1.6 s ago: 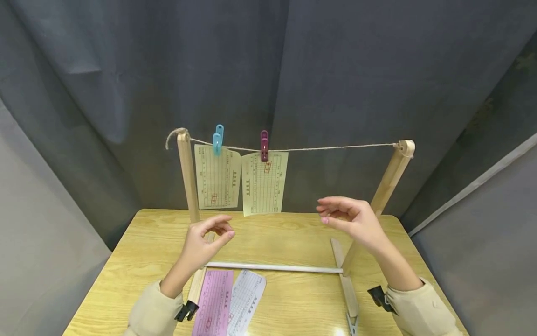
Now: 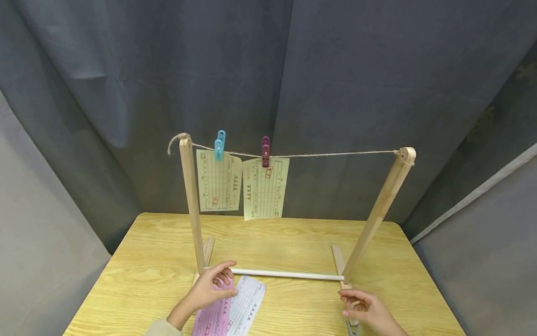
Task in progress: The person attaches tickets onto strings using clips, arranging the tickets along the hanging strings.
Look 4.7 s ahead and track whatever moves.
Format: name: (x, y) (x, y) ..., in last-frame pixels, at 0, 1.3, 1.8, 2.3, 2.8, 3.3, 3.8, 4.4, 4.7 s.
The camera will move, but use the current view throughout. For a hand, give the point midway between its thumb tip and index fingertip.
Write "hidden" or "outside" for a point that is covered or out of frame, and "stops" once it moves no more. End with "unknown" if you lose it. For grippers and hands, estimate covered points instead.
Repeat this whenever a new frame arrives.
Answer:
left hand: (245, 274) (245, 282) (245, 283) (244, 282) (247, 279) (249, 279) (252, 282) (250, 288) (250, 289)

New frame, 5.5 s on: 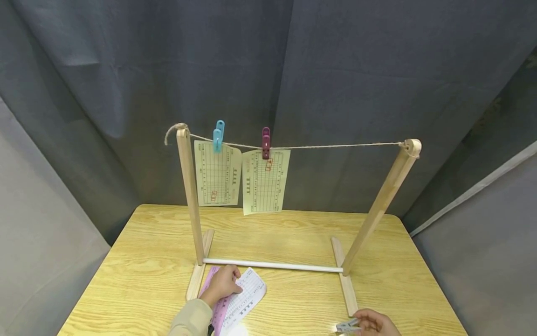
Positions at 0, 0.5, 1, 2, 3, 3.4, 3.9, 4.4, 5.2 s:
white paper ticket: (243, 300) (242, 299) (246, 300) (246, 300) (249, 293) (256, 290) (265, 279) (272, 272) (284, 255)
gray clip: (347, 326) (346, 324) (346, 326) (347, 326) (348, 323) (347, 314) (346, 293) (349, 271) (349, 243)
left hand: (249, 281) (247, 282) (251, 280) (251, 281) (253, 274) (259, 274) (264, 267) (270, 260) (280, 243)

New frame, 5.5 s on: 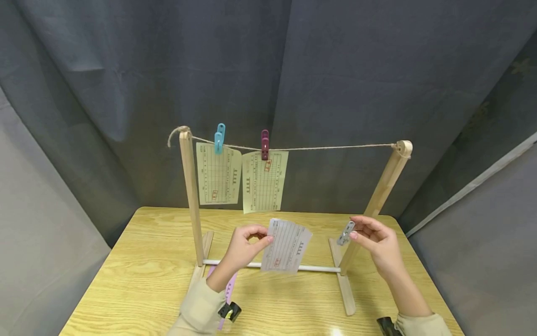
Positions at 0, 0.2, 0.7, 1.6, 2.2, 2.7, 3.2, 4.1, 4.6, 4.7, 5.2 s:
white paper ticket: (286, 245) (288, 241) (292, 225) (304, 204) (307, 189) stops
gray clip: (346, 233) (347, 227) (348, 212) (354, 185) (356, 154) (340, 136) (321, 132) (316, 141) (310, 146) stops
left hand: (280, 236) (281, 231) (284, 218) (295, 195) (298, 182) (297, 177) stops
right hand: (356, 225) (357, 221) (358, 208) (366, 182) (369, 150) (353, 131) (330, 126) (323, 131) (317, 138) (317, 138) (325, 138)

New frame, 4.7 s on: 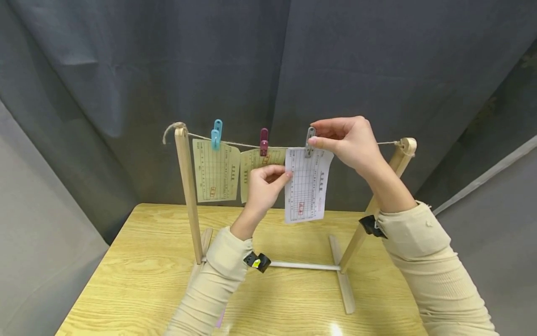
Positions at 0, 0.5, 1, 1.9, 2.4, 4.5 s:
left hand: (298, 173) (295, 174) (284, 182) (271, 228) (252, 249) (219, 268)
right hand: (318, 135) (325, 135) (351, 174) (348, 239) (348, 264) (350, 331)

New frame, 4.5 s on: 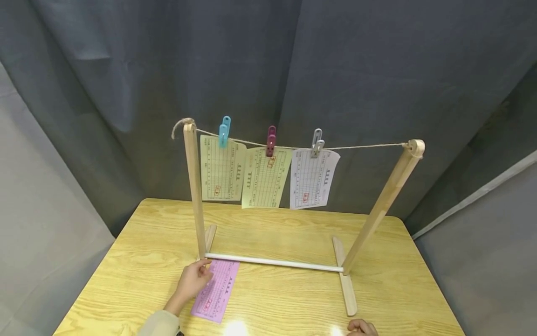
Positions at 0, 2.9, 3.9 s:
pink paper ticket: (216, 289) (225, 297) (227, 299)
left hand: (221, 265) (230, 269) (232, 274)

